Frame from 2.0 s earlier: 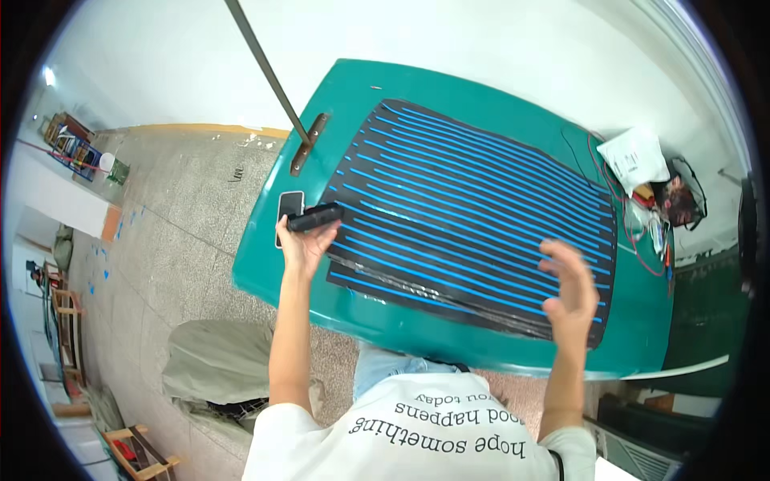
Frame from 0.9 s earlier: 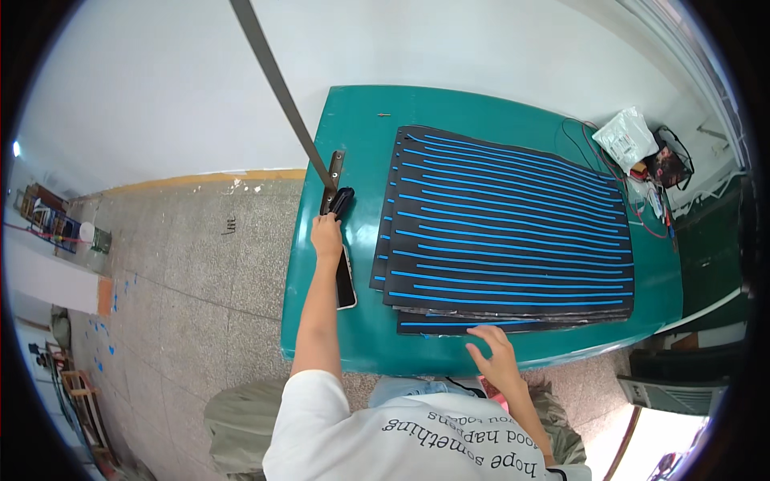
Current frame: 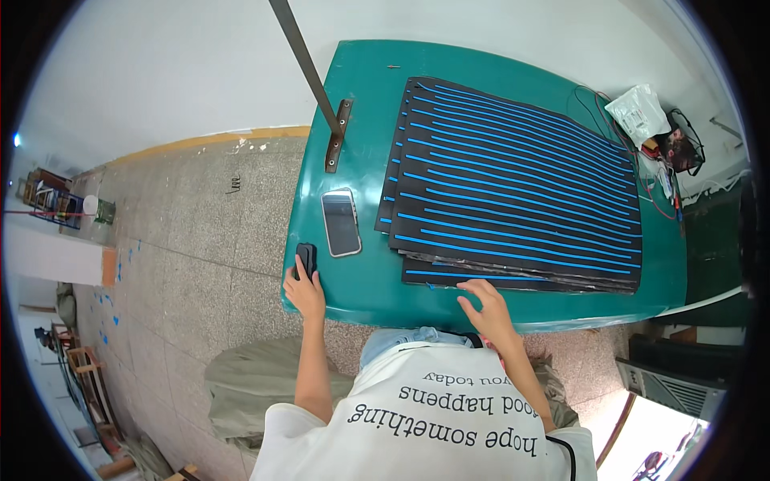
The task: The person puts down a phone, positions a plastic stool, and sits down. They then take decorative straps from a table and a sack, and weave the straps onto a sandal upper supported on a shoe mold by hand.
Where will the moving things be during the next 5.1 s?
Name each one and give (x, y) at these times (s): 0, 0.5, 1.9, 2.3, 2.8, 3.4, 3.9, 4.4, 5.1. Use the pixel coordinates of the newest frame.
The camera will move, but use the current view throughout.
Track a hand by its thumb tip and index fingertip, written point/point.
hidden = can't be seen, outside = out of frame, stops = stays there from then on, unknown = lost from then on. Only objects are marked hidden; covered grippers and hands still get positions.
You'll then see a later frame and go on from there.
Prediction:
small black case: (306, 261) (328, 249) stops
smartphone in a light case: (342, 222) (342, 217) (395, 335) (406, 277) (345, 279) (456, 256) (509, 311) (564, 300) (514, 237)
left hand: (316, 275)/(296, 261) (355, 230)/(315, 215) (419, 365)/(367, 374) (430, 312)/(379, 298) (384, 301)/(350, 264) (485, 291)/(519, 253) (543, 350)/(566, 308) (601, 334)/(607, 284) (593, 208)/(603, 219)
right hand: (463, 301)/(463, 288) (487, 313)/(489, 300) (471, 322)/(458, 311) (486, 316)/(476, 306) (522, 305)/(523, 297) (441, 416)/(438, 420) (538, 368)/(538, 363) (609, 324)/(613, 308) (614, 258)/(620, 235)

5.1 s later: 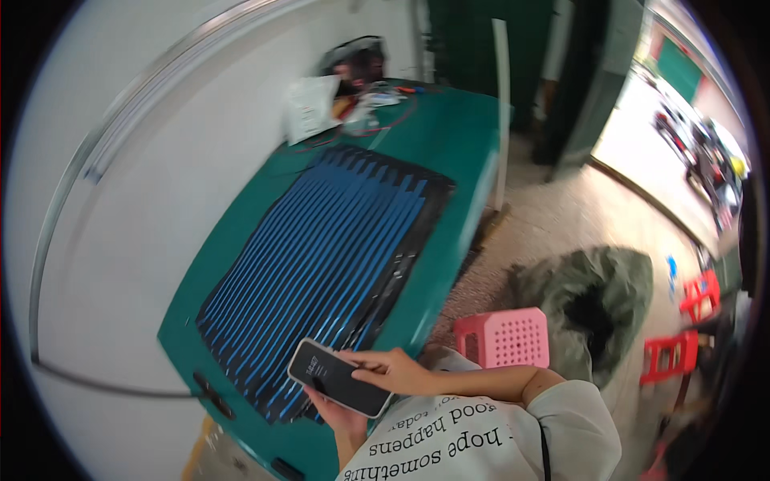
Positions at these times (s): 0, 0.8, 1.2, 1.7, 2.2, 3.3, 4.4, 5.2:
smartphone in a light case: (339, 379) (471, 329) (479, 358) (495, 366) (570, 362) (691, 287) (707, 221) (712, 235)
red plastic stool: (700, 296) (700, 296) (700, 296) (700, 296) (700, 296) (700, 296) (700, 271) (703, 276)
left hand: (298, 388)/(322, 355) (405, 315)/(420, 320) (440, 354)/(435, 354) (467, 365)/(460, 366) (543, 356)/(535, 356) (674, 303)/(668, 293) (692, 238)/(685, 232) (705, 254)/(699, 254)
right hand: (356, 372)/(341, 346) (486, 361)/(499, 338) (509, 403)/(515, 389) unknown

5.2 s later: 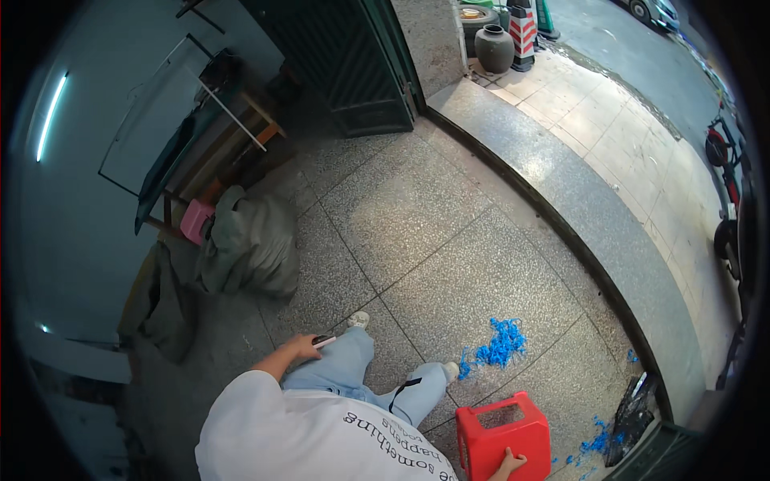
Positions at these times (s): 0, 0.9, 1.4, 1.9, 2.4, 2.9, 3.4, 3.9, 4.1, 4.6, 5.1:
smartphone in a light case: (322, 343) (236, 239) (180, 139) (176, 128) (217, 113) (263, 115) (253, 114) stops
red plastic stool: (505, 441) (366, 155) (283, 125) (266, 127) (232, 117) (257, 130) stops
pink perforated plastic stool: (197, 221) (197, 221) (197, 221) (197, 221) (197, 221) (197, 221) (197, 221) (197, 221) (197, 221) (193, 207) (188, 191)
left hand: (321, 359)/(317, 339) (242, 246)/(244, 251) (175, 153)/(188, 137) (172, 139)/(183, 127) (223, 112)/(220, 122) (205, 140)/(206, 146) (177, 171)/(178, 177) (146, 169)/(146, 173) (139, 173)/(138, 176) (134, 156)/(136, 157) (134, 156)/(138, 156)
right hand: (510, 449)/(525, 452) (344, 158)/(344, 124) (264, 122)/(257, 112) (250, 125)/(245, 118) (218, 115)/(222, 114) (265, 116)/(270, 112) (201, 122)/(203, 121) (162, 126)/(162, 123) (164, 125)/(165, 122) (169, 146)/(171, 151) (148, 155)/(150, 159)

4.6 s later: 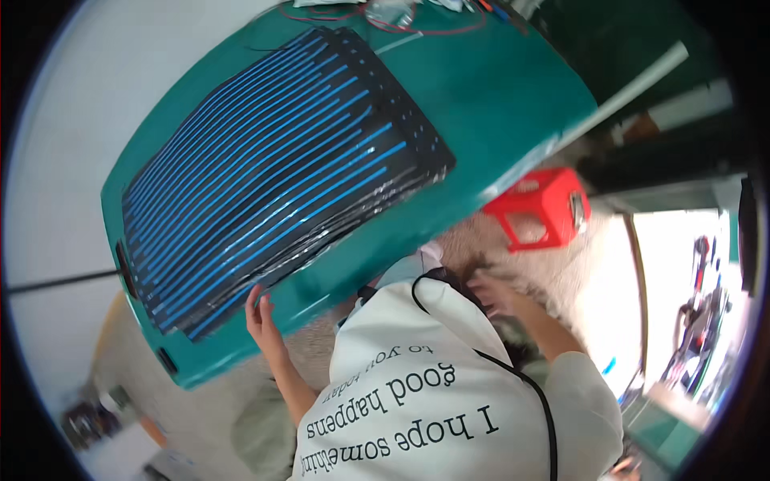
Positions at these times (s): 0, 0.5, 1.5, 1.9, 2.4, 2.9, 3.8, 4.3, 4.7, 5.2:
pink perforated plastic stool: (421, 324) (429, 317) hidden hidden hidden hidden (280, 404) (280, 404) (280, 404) hidden
green woven sack: (265, 430) (265, 430) (265, 430) (265, 430) (265, 430) (265, 430) (255, 449) (247, 439) (247, 412) (236, 410)
black sheet with blue stripes: (259, 174) (259, 174) (259, 174) (226, 202) (214, 206) (192, 219) (192, 219) (192, 219) (192, 219) (198, 232)
left hand: (261, 293)/(255, 282) (291, 314)/(295, 297) (231, 309)/(234, 302) (160, 329)/(157, 330) (163, 320)/(159, 323) (212, 405)/(210, 407) (216, 438)/(214, 434) (183, 429)/(179, 424) (184, 414)/(194, 410) (156, 337)/(156, 336)
right hand: (477, 282)/(470, 290) (417, 326)/(402, 323) (396, 345)/(392, 346) (355, 331)/(355, 329) (328, 322)/(328, 319) (217, 357)/(218, 356) (245, 435)/(242, 424) (191, 428)/(196, 420) (211, 418)/(199, 408) (234, 401)/(234, 393)

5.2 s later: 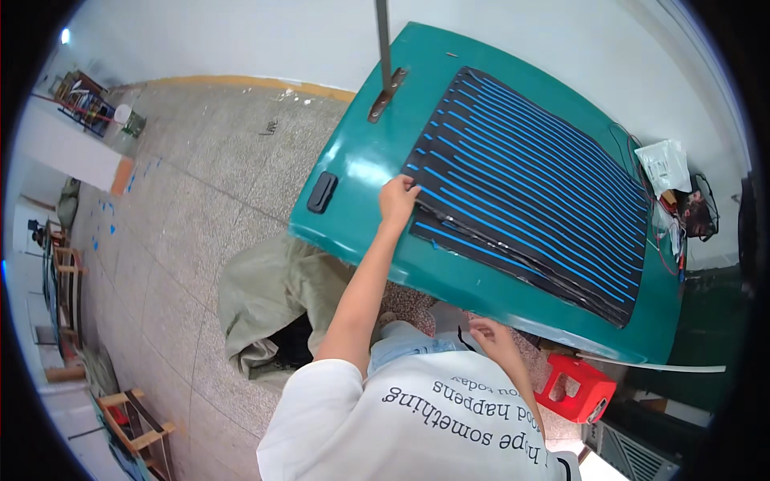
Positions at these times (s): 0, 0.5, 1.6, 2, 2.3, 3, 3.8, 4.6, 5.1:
long blue backing strip: hidden (536, 254) (536, 254) (536, 254) (536, 254) (536, 254) (536, 254) (538, 251) (637, 315)
left hand: (421, 187)/(412, 182) (414, 211)/(410, 208) (446, 204)/(443, 203) (450, 201)/(447, 197) (446, 199)/(442, 199) (441, 200)/(440, 200) (444, 199)/(443, 198) (433, 197)/(433, 196) (393, 182)/(393, 184)
right hand: (471, 336)/(471, 327) (441, 223)/(440, 218) (452, 205)/(456, 207) (455, 203)/(458, 200) (455, 198)/(458, 196) (452, 201)/(455, 199) (456, 199)/(458, 198) (483, 191)/(481, 193) (728, 319)/(730, 318)

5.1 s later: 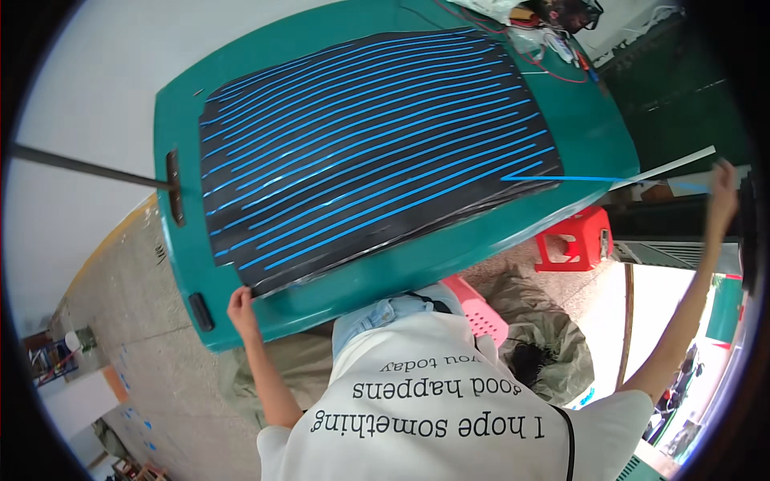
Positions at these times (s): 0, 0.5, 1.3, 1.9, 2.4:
black sheet with blue stripes: (373, 156) (364, 146) (365, 170) (391, 160) (388, 152)
long blue backing strip: (590, 179) (714, 248) hidden hidden hidden
shiny leaf-patterned strap: hidden (408, 232) (408, 232) (427, 228) (424, 209)
left hand: (246, 287)/(248, 286) (219, 301)/(224, 303) (275, 297)/(263, 291) (301, 281)/(284, 272) (283, 282)/(270, 277)
right hand: (717, 179)/(718, 172) (645, 274)/(648, 276) (276, 300)/(283, 286) (303, 278)/(308, 275) (526, 148)/(522, 153)

